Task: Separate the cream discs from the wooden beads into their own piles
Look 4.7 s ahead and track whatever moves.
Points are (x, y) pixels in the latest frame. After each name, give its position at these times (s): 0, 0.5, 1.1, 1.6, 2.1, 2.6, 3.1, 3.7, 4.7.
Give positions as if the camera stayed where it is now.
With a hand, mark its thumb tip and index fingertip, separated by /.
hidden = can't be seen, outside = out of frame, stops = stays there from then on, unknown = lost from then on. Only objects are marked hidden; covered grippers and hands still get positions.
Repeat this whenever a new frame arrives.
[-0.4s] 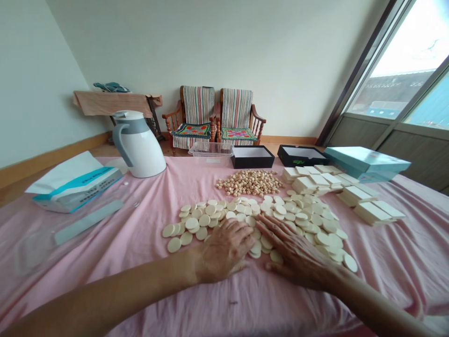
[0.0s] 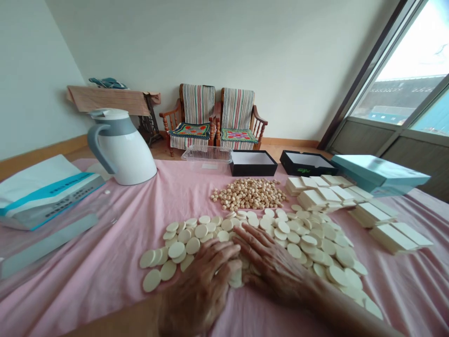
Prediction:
pile of cream discs: (267, 250) (263, 247) (263, 246) (266, 247) (266, 249) (274, 248) (269, 241) stops
cream disc: hidden hidden hidden hidden hidden hidden (169, 231) (168, 234) (170, 203)
left hand: (224, 280)/(243, 265) (237, 298)/(246, 274) (236, 294)/(248, 279) (232, 297)/(246, 274) (231, 298)/(243, 269) (214, 270)/(220, 259) (169, 232)/(183, 226) (168, 243)/(179, 232) (166, 207)/(174, 196)
right hand: (245, 280)/(233, 242) (248, 277)/(236, 243) (283, 286)/(270, 247) (276, 278)/(262, 243) (251, 276)/(239, 242) (236, 249)/(229, 228) (240, 248)/(232, 231) (240, 249)/(232, 236) (240, 250)/(231, 239)

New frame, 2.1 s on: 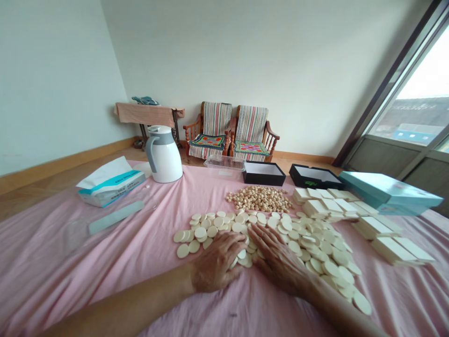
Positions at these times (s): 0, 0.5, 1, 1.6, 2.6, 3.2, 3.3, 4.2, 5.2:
cream disc: hidden hidden (196, 215) (196, 217) (195, 197) stops
left hand: (241, 268)/(251, 248) (230, 242)/(235, 237) (195, 218)/(205, 215) (195, 226)/(202, 219) (191, 201)/(197, 194) (193, 203)/(202, 196) (194, 203)/(201, 196) (195, 203)/(203, 196) (194, 195)/(196, 190)
right hand: (257, 258)/(248, 231) (246, 235)/(241, 220) (249, 235)/(244, 223) (249, 236)/(243, 226) (249, 237)/(242, 228) stops

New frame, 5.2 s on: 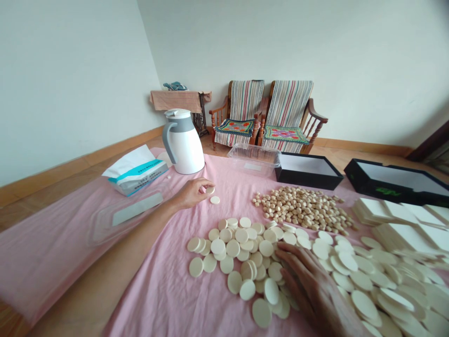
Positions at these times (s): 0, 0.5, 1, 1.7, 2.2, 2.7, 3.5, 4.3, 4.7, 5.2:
cream disc: (210, 190) (213, 197) stops
cream disc: (232, 222) (232, 222) (232, 222) (232, 222) (233, 217) (232, 207) (211, 196) hidden hidden (213, 199)
cream disc: hidden hidden hidden hidden hidden (220, 224) (220, 224) (220, 224) (226, 216) (213, 193)
left hand: (214, 193)/(216, 187) (218, 201)/(214, 198) (213, 202)/(215, 199) (221, 207)/(224, 203) (229, 219)/(233, 221) (231, 211)/(235, 206) (209, 201)/(216, 196) (212, 226)/(225, 223) (218, 217)/(233, 216) (212, 199)/(217, 193)

